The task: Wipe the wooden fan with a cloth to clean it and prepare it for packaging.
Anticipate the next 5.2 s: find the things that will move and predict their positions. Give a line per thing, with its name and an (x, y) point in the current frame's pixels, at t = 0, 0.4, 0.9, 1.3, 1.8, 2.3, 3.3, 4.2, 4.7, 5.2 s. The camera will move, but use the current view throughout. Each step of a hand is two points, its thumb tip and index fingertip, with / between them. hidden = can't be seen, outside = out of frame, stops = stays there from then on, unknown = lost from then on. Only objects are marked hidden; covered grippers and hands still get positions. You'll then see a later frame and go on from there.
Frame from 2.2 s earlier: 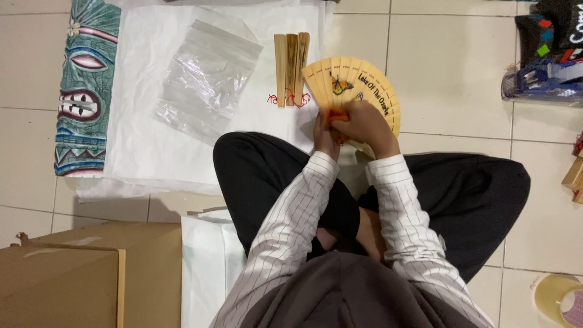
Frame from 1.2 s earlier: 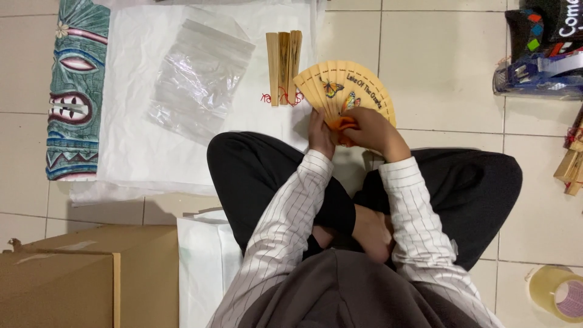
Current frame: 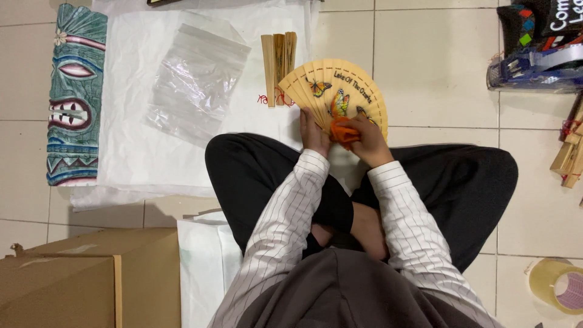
wooden butterfly folding fan: (336, 94) (335, 97) (335, 97) (351, 93) (369, 88) (356, 96) (350, 98) stops
orange cloth: (343, 130) (387, 148) (373, 138) (367, 129) (377, 141) (374, 146) (382, 144) (397, 100) (331, 132) (334, 136)
left hand: (304, 103)/(302, 100) (298, 105)/(297, 102) (297, 101)/(295, 100) (322, 126)/(324, 125) (337, 121)/(299, 101) (336, 115)/(327, 109) (297, 120)/(309, 127) (304, 122)/(346, 111) (308, 116)/(325, 105) (290, 117)/(312, 100)
right hand: (350, 139)/(338, 125) (398, 153)/(387, 146) (379, 142)/(371, 130) (376, 118)/(364, 114) (396, 108)/(384, 104) (368, 126)/(378, 114) (367, 143)/(377, 140) (392, 99)/(394, 91) (326, 136)/(323, 123) (328, 155)/(320, 140)

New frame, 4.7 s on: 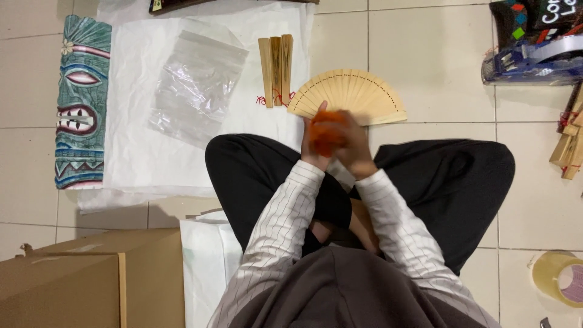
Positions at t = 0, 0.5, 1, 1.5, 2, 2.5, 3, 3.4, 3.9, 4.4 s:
wooden butterfly folding fan: (346, 98) (346, 98) (346, 98) (346, 98) (348, 97) (352, 77) (337, 78) (329, 80) (331, 84) (332, 88)
orange cloth: (328, 132) (331, 136) (392, 120) (366, 136) (364, 131) (371, 122) (352, 128) (350, 129) (350, 130) (354, 130)
left hand: (307, 118)/(322, 106) (288, 119)/(308, 101) (326, 129)/(328, 131) (342, 123)/(322, 128) (346, 125)/(327, 126) (343, 112)/(340, 115) (341, 111)/(321, 103) (338, 115)/(313, 106) (338, 112)/(329, 108) (336, 111)/(325, 120)
right hand: (323, 136)/(320, 124) (326, 155)/(318, 141) (394, 115)/(397, 109) (364, 119)/(373, 138) (362, 116)/(366, 124) (373, 104)/(376, 112) (358, 107)/(359, 110) (352, 108)/(352, 113) (354, 108)/(353, 112) (358, 109)/(357, 112)

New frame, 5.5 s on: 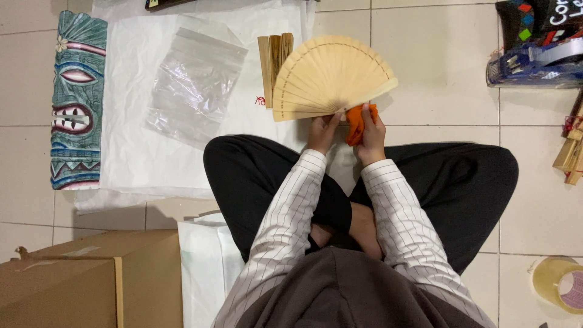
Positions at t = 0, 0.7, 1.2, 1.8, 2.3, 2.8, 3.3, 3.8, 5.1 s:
wooden butterfly folding fan: (332, 78) (330, 88) (329, 89) (330, 92) (343, 92) (331, 92) stops
orange cloth: (358, 122) (342, 119) (353, 117) (408, 104) (357, 121) (417, 101) (378, 109) (400, 106) (411, 109)
left hand: (342, 109)/(339, 117) (342, 115)/(337, 115) (330, 119)/(324, 121) (333, 120)/(329, 119) (339, 120)/(338, 120) (333, 119)/(326, 119) (334, 118)/(328, 119) (333, 118)/(328, 117) (330, 121)/(327, 122)
right hand: (364, 101)/(362, 105) (348, 123)/(338, 115) (358, 131)/(349, 115) (402, 105)/(398, 92) (363, 130)/(356, 114) (423, 100)/(429, 89) (370, 119)/(380, 100) (399, 104)/(397, 90) (429, 89)/(407, 92)

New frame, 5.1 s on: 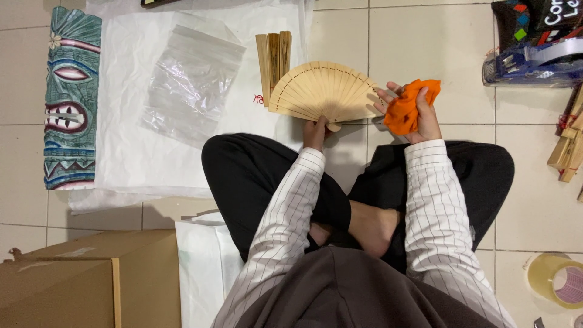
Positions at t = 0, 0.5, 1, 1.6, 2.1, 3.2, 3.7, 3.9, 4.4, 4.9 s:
orange cloth: (409, 107) (415, 100) (366, 113) (369, 111) (363, 115) (385, 100) (371, 110) (388, 103) (366, 113) (351, 121)
right hand: (427, 87)/(405, 90) (416, 83)/(416, 86) (372, 119)/(361, 109) (373, 117)/(364, 106) (372, 120)/(359, 111) (385, 108)/(377, 97) (379, 112)/(371, 104) (394, 110)/(391, 100) (373, 117)/(361, 106) (361, 129)/(347, 115)

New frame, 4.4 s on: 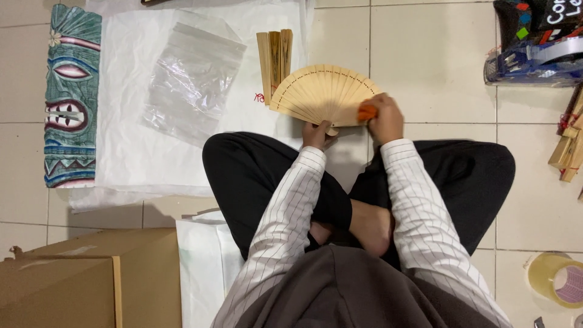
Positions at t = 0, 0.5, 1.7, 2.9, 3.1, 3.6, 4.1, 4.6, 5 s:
orange cloth: (367, 112) (352, 120) (389, 103) (388, 112) stops
left hand: (334, 120)/(323, 117) (336, 122)/(325, 117) (334, 124)/(324, 120) (323, 112)/(316, 115) (326, 108)/(315, 109) (323, 108)/(314, 105) (330, 114)/(313, 104) (324, 105)/(307, 104) (325, 105)/(305, 101)
right hand: (374, 116)/(362, 106) (362, 129)/(348, 114) (394, 113)/(391, 100) (395, 122)/(395, 110) (395, 123)/(394, 111) (393, 126)/(394, 115) stops

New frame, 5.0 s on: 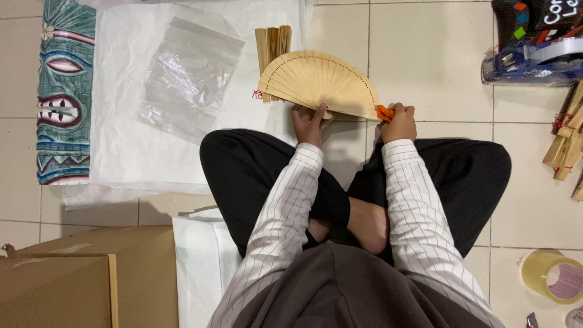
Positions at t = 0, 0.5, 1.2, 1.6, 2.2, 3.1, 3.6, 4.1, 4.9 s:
wooden butterfly folding fan: (320, 85) (319, 84) (333, 84) (333, 89) (330, 94) (331, 97) stops
orange cloth: (384, 113) (384, 115) (410, 102) (352, 112) (369, 112) (389, 101) (391, 103) (372, 105) (372, 108)
left hand: (324, 103)/(303, 99) (316, 102)/(299, 99) (324, 106)/(308, 99) (327, 110)/(312, 103) (322, 110)/(304, 108) (323, 112)/(304, 109) (322, 112)/(305, 110) (321, 113)/(306, 109) (331, 117)/(316, 115)
right hand: (387, 125)/(391, 113) (386, 126)/(390, 114) (406, 104)/(416, 91) (362, 120)/(348, 110) (374, 118)/(368, 107) (394, 109)/(393, 98) (397, 107)/(393, 99) (376, 111)/(374, 101) (379, 107)/(372, 103)

